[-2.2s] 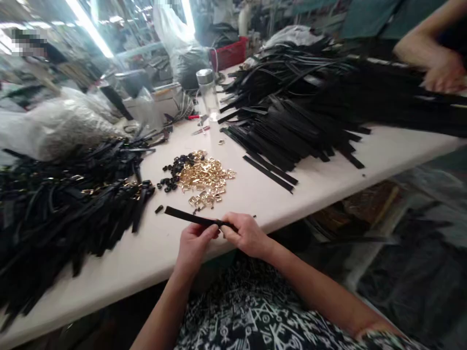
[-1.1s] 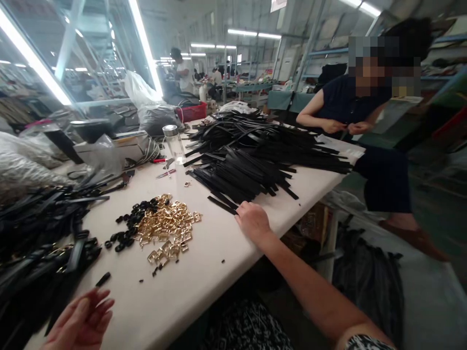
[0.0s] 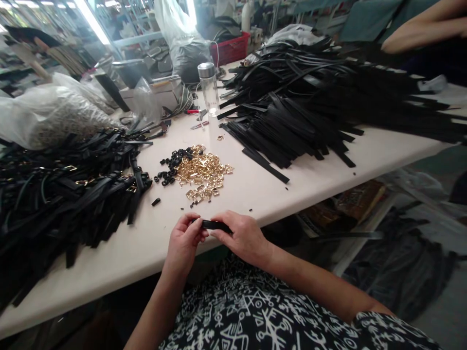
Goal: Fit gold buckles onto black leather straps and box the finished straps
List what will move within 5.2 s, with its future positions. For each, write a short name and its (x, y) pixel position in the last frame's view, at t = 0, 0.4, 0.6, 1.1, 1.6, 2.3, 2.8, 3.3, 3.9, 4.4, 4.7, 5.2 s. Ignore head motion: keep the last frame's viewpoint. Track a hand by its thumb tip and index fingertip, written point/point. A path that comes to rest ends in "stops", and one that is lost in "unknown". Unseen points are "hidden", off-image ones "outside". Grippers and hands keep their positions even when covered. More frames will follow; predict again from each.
black leather strap: (221, 227) (224, 230) (225, 229) (223, 226) (224, 225) (240, 211) (240, 211) (226, 213) (224, 229) (223, 229) (230, 209) (234, 210)
black keeper loop: hidden hidden hidden hidden hidden (163, 181) (173, 184) (196, 213) (213, 229) (213, 227) (228, 207) hidden
left hand: (203, 219)/(198, 218) (207, 223)/(206, 215) (211, 230)/(212, 225) (199, 221)/(195, 217) (210, 223)/(207, 213) (164, 183)/(166, 181) (174, 186)/(176, 188) (199, 213)/(200, 210) (212, 230)/(215, 228) (210, 227)/(210, 233) (196, 203)/(195, 205) (194, 196)/(192, 194)
right hand: (213, 231)/(211, 225) (218, 230)/(217, 235) (218, 229)/(218, 233) (220, 227)/(219, 231) (216, 228)/(216, 228) (232, 209)/(232, 211) (232, 209)/(232, 210) (214, 212)/(214, 213) (215, 232)/(210, 220) (216, 232)/(225, 238) (227, 211)/(227, 221) (228, 210)/(227, 218)

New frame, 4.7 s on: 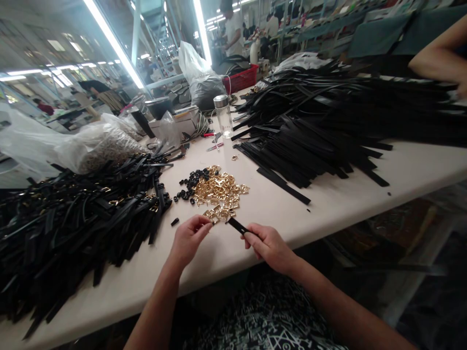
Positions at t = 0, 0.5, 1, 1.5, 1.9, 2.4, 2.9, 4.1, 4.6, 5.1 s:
black leather strap: (248, 234) (251, 235) (250, 237) (238, 253) (239, 259) (238, 249) (234, 254) stops
gold buckle: hidden hidden (211, 218) (218, 232) (221, 236) (230, 244) (220, 248) (230, 251) stops
left hand: (213, 226)/(211, 227) (211, 217)/(208, 215) (211, 219)/(209, 221) (218, 232)/(216, 231) (216, 240)/(216, 233) (221, 244)/(213, 232) (216, 247)/(212, 243) (227, 250)/(223, 249) stops
right hand: (244, 236)/(245, 247) (245, 235)/(245, 242) (245, 237)/(242, 242) (229, 244)/(230, 257) (231, 248)/(227, 262) (232, 247)/(232, 259) (233, 259)/(235, 266) (234, 256)/(234, 265) (233, 256)/(230, 264) (228, 257)/(230, 270)

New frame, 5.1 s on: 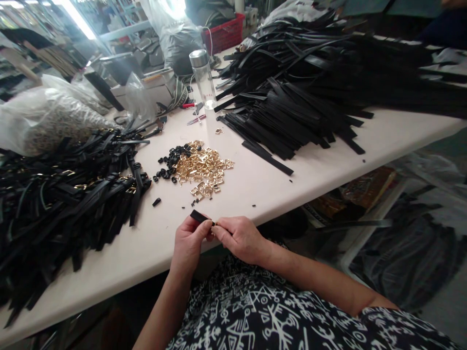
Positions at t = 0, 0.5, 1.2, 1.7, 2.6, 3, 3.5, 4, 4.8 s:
black leather strap: (217, 227) (218, 226) (225, 221) (227, 231) (220, 204) (214, 181) (217, 179) (211, 184) (198, 196)
black keeper loop: hidden hidden hidden hidden (216, 194) (217, 191) (220, 185) (214, 188) hidden
gold buckle: (214, 226) (215, 227) (221, 219) (217, 231) (223, 215) (221, 214) hidden hidden hidden
black keeper loop: hidden hidden hidden hidden hidden hidden hidden (181, 183) (203, 210)
left hand: (210, 221)/(208, 222) (211, 223)/(210, 223) (207, 228)/(209, 222) (214, 234)/(215, 228) (223, 219)/(226, 220) (222, 214)/(225, 219) (176, 189)/(178, 189) (181, 185)/(180, 188) (202, 210)/(197, 204)
right hand: (212, 230)/(215, 242) (216, 227)/(220, 240) (218, 225)/(224, 236) (217, 237)/(228, 243) (221, 223)/(216, 214) (219, 210)/(214, 211) (224, 197)/(227, 204) (221, 200)/(225, 203) (209, 213)/(212, 215)

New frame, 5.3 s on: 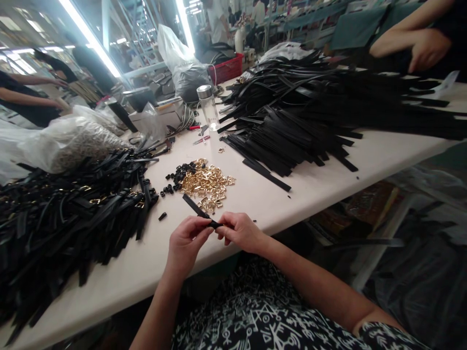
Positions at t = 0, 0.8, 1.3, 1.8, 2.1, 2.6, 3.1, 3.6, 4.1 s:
black leather strap: (205, 216) (204, 215) (203, 227) (201, 225) (201, 226) (200, 229) (199, 232) (197, 234) (196, 238)
left hand: (211, 229)/(211, 224) (210, 227)/(207, 227) (205, 225)/(207, 224) (210, 225)/(213, 222) (213, 225)/(217, 221) (210, 230)/(216, 226) (212, 233)/(211, 227) (211, 235)/(206, 234) (207, 234)/(205, 235)

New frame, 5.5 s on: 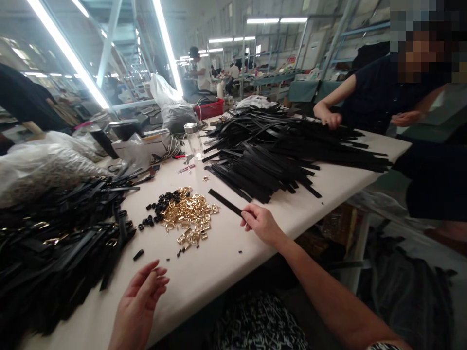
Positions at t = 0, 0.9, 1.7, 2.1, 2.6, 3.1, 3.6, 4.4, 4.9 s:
black leather strap: (232, 207) (215, 255) (213, 279) (213, 278) (212, 277) (213, 274) (215, 280) (211, 271) (227, 257)
left hand: (159, 275)/(156, 264) (178, 273)/(180, 267) (198, 283)/(196, 287) (195, 274)/(195, 283) (196, 276)/(198, 274) (185, 289)/(187, 280) (195, 286)/(199, 283) (201, 266)/(202, 280) (142, 224)/(142, 221)
right hand: (242, 213)/(242, 219) (215, 244)/(205, 256) (201, 287)/(199, 280) (202, 285)/(202, 276) (204, 279)/(208, 282) (207, 277)/(211, 277) (204, 280)/(209, 282) (206, 272)/(205, 273) (219, 254)/(220, 258)

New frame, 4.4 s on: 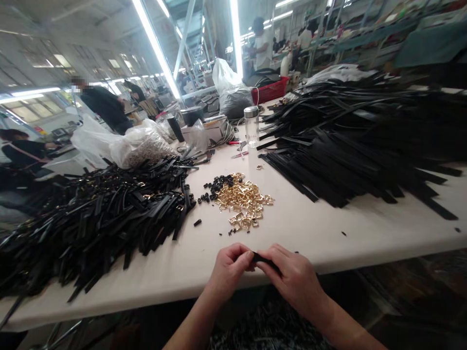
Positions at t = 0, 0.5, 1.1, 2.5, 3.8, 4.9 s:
black leather strap: (268, 262) (284, 254) (283, 255) (259, 260) (271, 250) (264, 246)
black keeper loop: hidden hidden (224, 220) (253, 257) hidden hidden
left hand: (257, 252)/(255, 265) (201, 199)/(201, 196) (227, 224)/(226, 214) (252, 253)/(247, 250) (241, 227)/(239, 228) (245, 230)/(242, 227)
right hand: (260, 260)/(258, 260) (273, 248)/(273, 252) (272, 250)/(273, 251) (254, 248)/(248, 233) (268, 248)/(266, 253) (256, 244)/(252, 240)

